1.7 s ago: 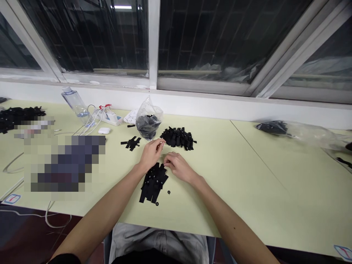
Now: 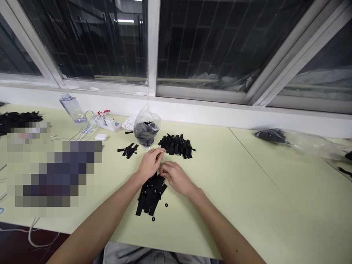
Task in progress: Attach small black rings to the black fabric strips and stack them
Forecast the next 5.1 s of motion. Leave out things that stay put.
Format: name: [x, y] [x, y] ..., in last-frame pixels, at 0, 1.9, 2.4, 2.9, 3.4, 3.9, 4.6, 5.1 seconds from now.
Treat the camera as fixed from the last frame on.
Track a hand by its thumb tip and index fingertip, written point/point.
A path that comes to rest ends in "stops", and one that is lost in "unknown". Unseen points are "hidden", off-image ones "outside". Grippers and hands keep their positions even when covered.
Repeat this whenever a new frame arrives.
black fabric strip: hidden [168, 160] [170, 161] [170, 159] [170, 157] [167, 170] [173, 161] [171, 159]
left hand: [163, 154]/[167, 153] [170, 161]/[173, 162] [170, 160]/[173, 161] [170, 162]/[173, 158] [172, 158]/[171, 153] [155, 174]/[156, 174] [175, 158]/[176, 159] [170, 158]/[172, 158]

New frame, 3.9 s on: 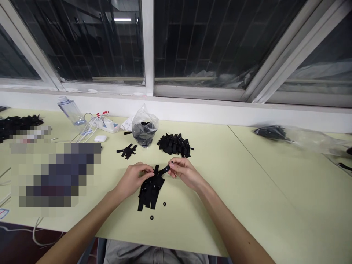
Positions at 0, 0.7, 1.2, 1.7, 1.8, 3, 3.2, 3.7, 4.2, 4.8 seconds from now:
black fabric strip: [164, 169] [170, 160] [168, 159] [169, 159] [169, 159] [167, 163] [167, 163] [169, 161] [169, 162] [169, 166]
left hand: [153, 174]/[154, 173] [173, 158]/[173, 159] [167, 158]/[170, 157] [168, 160]/[170, 160] [168, 161]/[170, 160] [168, 159]/[172, 161] [169, 160]/[172, 162] [168, 161]/[171, 165] stops
right hand: [170, 165]/[170, 170] [177, 154]/[176, 158] [172, 161]/[168, 161] [174, 160]/[171, 161] [174, 160]/[171, 161] [175, 160]/[174, 163] stops

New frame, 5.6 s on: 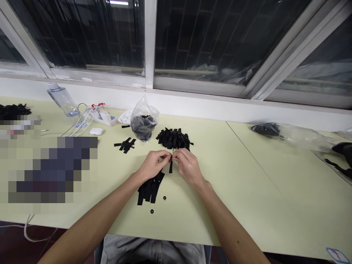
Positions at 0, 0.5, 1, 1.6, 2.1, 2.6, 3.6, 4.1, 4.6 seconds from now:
black fabric strip: [171, 163] [169, 155] [169, 153] [169, 160] [163, 151] stops
left hand: [170, 157]/[172, 162] [169, 155]/[168, 159] [169, 152]/[170, 155] [171, 162]/[169, 164] [164, 153]/[165, 150] stops
right hand: [177, 158]/[172, 160] [175, 158]/[170, 160] [174, 158]/[171, 160] [177, 159]/[174, 162] [182, 156]/[178, 157] [191, 152]/[187, 152] [190, 155]/[184, 151] [186, 154]/[180, 149] [180, 154]/[175, 152]

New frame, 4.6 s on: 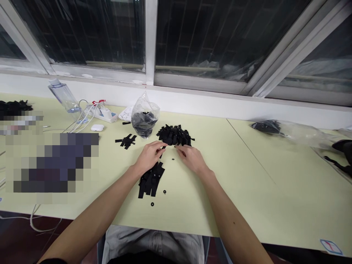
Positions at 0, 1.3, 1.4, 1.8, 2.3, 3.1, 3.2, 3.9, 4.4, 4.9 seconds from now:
black fabric strip: [163, 148] [164, 148] [164, 148] [166, 149] [170, 150] [172, 151] stops
left hand: [164, 149]/[169, 147] [165, 150]/[169, 146] [165, 150]/[170, 146] [167, 152]/[172, 147] [169, 155]/[176, 146] [171, 158]/[177, 144] stops
right hand: [180, 150]/[175, 149] [174, 158]/[173, 162] [174, 156]/[173, 159] [175, 152]/[175, 151] stops

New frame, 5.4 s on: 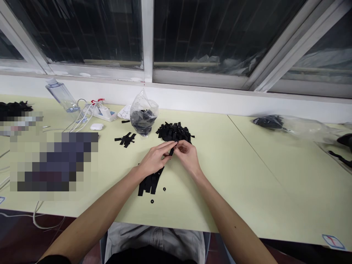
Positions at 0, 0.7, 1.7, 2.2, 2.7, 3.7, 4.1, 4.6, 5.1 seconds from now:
small black ring: [166, 156] [166, 156] [166, 156] [166, 156] [166, 155] [171, 147] stops
left hand: [169, 157]/[178, 144] [169, 147]/[171, 146] [168, 148]/[169, 149] [166, 146]/[168, 146] [166, 154]/[167, 156] [171, 148]/[174, 146] stops

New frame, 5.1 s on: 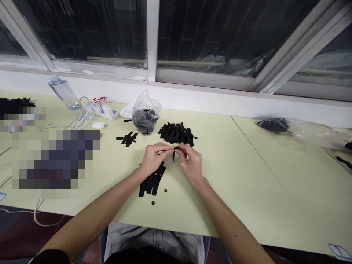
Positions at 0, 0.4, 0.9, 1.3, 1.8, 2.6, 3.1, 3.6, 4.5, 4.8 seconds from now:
black fabric strip: [174, 153] [175, 154] [184, 143] [185, 127] hidden hidden hidden hidden hidden hidden
black fabric strip: hidden hidden hidden hidden [161, 162] [170, 147] stops
left hand: [173, 151]/[176, 148] [174, 151]/[176, 149] [170, 148]/[173, 145] [166, 145]/[170, 141] [157, 138]/[160, 135] [170, 149]/[172, 145] [167, 147]/[171, 146] [166, 145]/[169, 144] [168, 147]/[172, 147] [167, 148]/[172, 148]
right hand: [179, 149]/[175, 149] [180, 150]/[178, 154] [189, 140]/[190, 144] [189, 124]/[185, 124] [162, 163]/[163, 163] [175, 146]/[175, 148] [177, 143]/[177, 145] [172, 149]/[168, 148] [174, 148]/[171, 149] [174, 148]/[171, 150]

